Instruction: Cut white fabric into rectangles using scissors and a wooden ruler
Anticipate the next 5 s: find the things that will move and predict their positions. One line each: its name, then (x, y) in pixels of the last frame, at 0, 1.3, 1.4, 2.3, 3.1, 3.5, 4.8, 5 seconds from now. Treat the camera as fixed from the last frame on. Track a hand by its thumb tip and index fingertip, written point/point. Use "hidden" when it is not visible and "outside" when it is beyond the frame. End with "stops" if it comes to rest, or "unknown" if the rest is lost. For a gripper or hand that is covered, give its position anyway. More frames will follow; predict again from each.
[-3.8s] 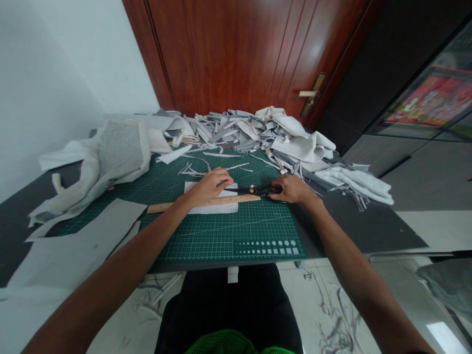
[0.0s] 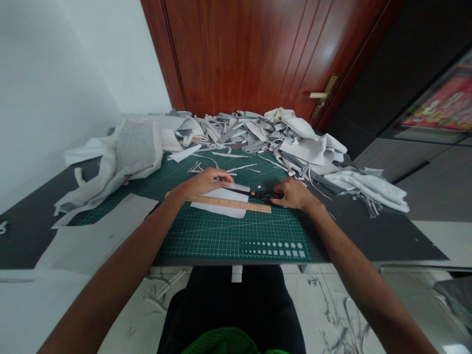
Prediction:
black scissors: (255, 194) (249, 195) (249, 195) (249, 196) (250, 196) (250, 194) (245, 192) (244, 191)
narrow white fabric strip: hidden (234, 187) (234, 188) (233, 189) (233, 188) (230, 185) (226, 183) (224, 181)
left hand: (231, 184)/(232, 185) (226, 185)/(226, 188) (224, 184)/(224, 187) (223, 184)/(223, 188) (224, 185)/(224, 188) (223, 182)/(221, 185) (223, 180)/(221, 183) (222, 178)/(220, 181)
right hand: (270, 199)/(281, 200) (263, 201)/(271, 199) (263, 201)/(271, 199) (263, 202)/(274, 201) (264, 201)/(275, 203) (264, 201)/(276, 203) (260, 199)/(269, 199) (258, 197)/(266, 197)

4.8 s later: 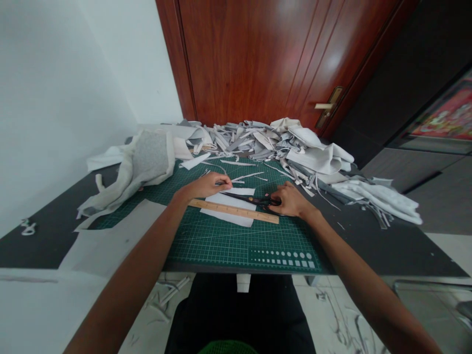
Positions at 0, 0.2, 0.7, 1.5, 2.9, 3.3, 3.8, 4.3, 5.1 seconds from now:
black scissors: (253, 200) (252, 199) (244, 196) (240, 195) (242, 197) (243, 197) (238, 195) stops
narrow white fabric strip: (236, 191) (234, 188) (235, 189) (233, 187) (229, 180) (230, 181) (232, 184) (231, 185) (231, 177)
left hand: (233, 187)/(231, 190) (232, 186)/(230, 188) (232, 185)/(229, 188) (229, 185)/(226, 187) (227, 178)/(224, 181) (228, 179)/(225, 182) (229, 182)/(227, 185) (229, 182)/(227, 184) (226, 173)/(224, 177)
right hand: (268, 206)/(278, 207) (266, 204)/(274, 205) (257, 202)/(266, 201) (254, 202)/(264, 201) (256, 202)/(266, 201) (257, 204)/(268, 204) (251, 202)/(261, 201) stops

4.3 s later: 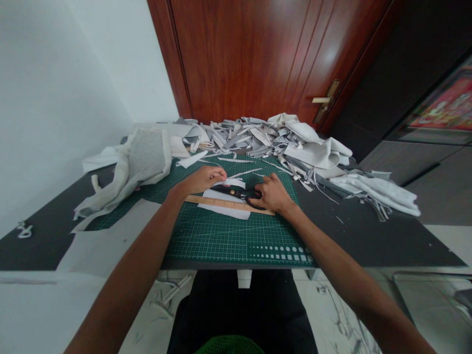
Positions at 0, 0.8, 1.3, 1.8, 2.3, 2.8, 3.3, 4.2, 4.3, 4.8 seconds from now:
black scissors: (236, 193) (237, 193) (255, 179) (259, 176) (258, 177) stops
wooden ruler: (224, 204) (224, 203) (225, 202) (225, 202) (225, 202) (225, 202) (225, 202) (237, 194) (238, 195) (241, 197)
white fabric rectangle: (225, 203) (228, 202) (228, 202) (228, 202) (228, 202) (228, 202) (229, 199) (242, 186) (243, 187) (247, 189)
narrow white fabric strip: (228, 182) (227, 174) (227, 166) (237, 197) (233, 181) (209, 172) stops
left hand: (225, 179)/(224, 182) (223, 170)/(221, 174) (224, 167)/(223, 169) (238, 210)/(240, 201) (226, 179)/(227, 180) (217, 174)/(219, 170) (215, 193)/(208, 189) (231, 174)/(232, 175) (231, 175)/(234, 174) (237, 175)/(237, 175)
right hand: (248, 199)/(259, 197) (250, 198)/(261, 198) (265, 188)/(275, 192) (268, 185)/(278, 191) (267, 187)/(277, 192) (267, 187)/(277, 193) (267, 187)/(277, 193) (269, 190)/(275, 188) stops

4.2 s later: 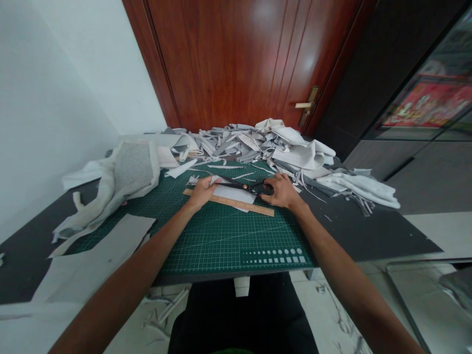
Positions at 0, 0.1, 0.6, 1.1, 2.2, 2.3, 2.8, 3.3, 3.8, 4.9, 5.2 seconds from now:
black scissors: (247, 187) (247, 186) (249, 186) (248, 187) (248, 187) (248, 187) (249, 187) (248, 187) (255, 176) (268, 164) (267, 162)
wooden ruler: (228, 202) (229, 202) (232, 204) (235, 206) stops
white fabric rectangle: (232, 194) (233, 194) (237, 196) (240, 199) (240, 200) (241, 200) (241, 199) (241, 199) (240, 197) (241, 195) (247, 216)
left hand: (221, 182)/(223, 183) (222, 183)/(225, 182) (227, 182)/(228, 182) (231, 186)/(230, 188) (229, 184)/(223, 193) (229, 184)/(224, 192) (229, 183)/(223, 191) (228, 183)/(224, 191) (228, 183)/(227, 190) (227, 185)/(226, 183) (235, 203)/(235, 200)
right hand: (260, 195)/(266, 192) (260, 195)/(265, 192) (261, 195)/(266, 192) (260, 196)/(266, 192) (259, 194)/(269, 195) (260, 194)/(269, 195) (261, 193)/(270, 193) (261, 192)/(269, 193) (263, 187)/(273, 191) (272, 175)/(277, 177) (271, 176)/(276, 177)

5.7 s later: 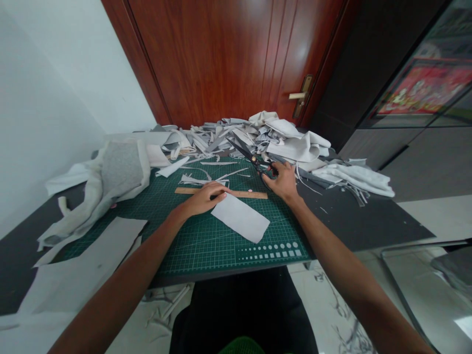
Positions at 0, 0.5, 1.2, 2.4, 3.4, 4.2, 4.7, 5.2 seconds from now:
black scissors: (254, 160) (248, 170) (249, 169) (252, 174) (254, 172) stops
wooden ruler: (221, 193) (219, 195) (190, 191) (192, 189) (225, 203) (239, 224) stops
left hand: (227, 196)/(231, 196) (222, 194)/(227, 192) (192, 190)/(200, 187) (198, 192)/(203, 189) (223, 200)/(225, 198) (241, 220)/(242, 218) (244, 219)/(243, 219) (237, 206)/(240, 212)

